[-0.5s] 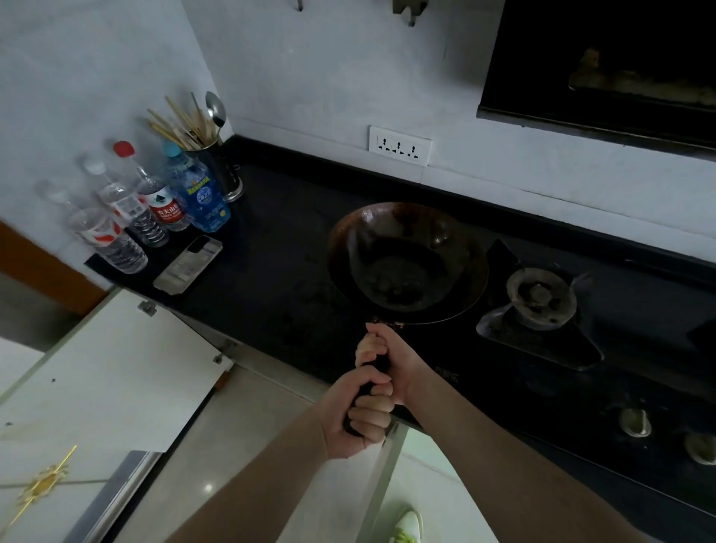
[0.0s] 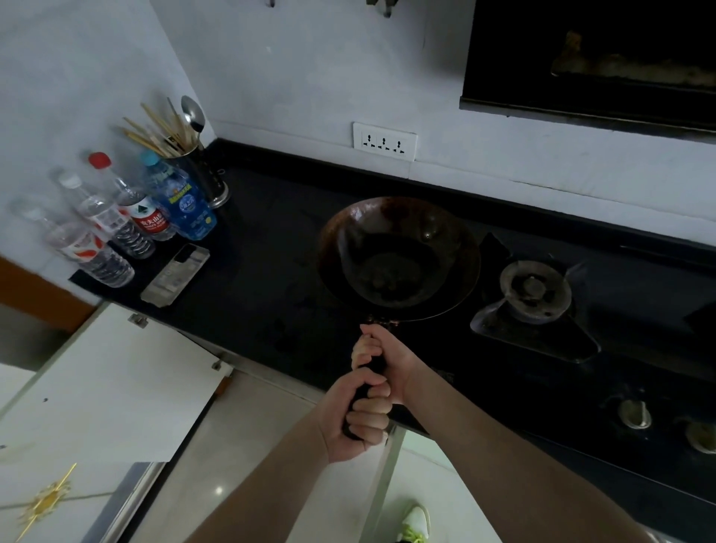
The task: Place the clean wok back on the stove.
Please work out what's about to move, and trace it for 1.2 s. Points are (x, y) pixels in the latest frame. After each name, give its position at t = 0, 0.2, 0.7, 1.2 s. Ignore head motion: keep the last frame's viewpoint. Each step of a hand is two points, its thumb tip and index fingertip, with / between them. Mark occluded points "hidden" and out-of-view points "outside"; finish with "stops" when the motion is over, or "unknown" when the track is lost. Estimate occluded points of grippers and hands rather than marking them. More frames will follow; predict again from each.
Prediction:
left hand: (394, 386)/(371, 395) (388, 383)/(369, 395) (365, 375)/(362, 391) (357, 369)/(374, 395)
right hand: (358, 328)/(376, 343) (354, 330)/(370, 345) (343, 324)/(342, 345) (358, 336)/(350, 357)

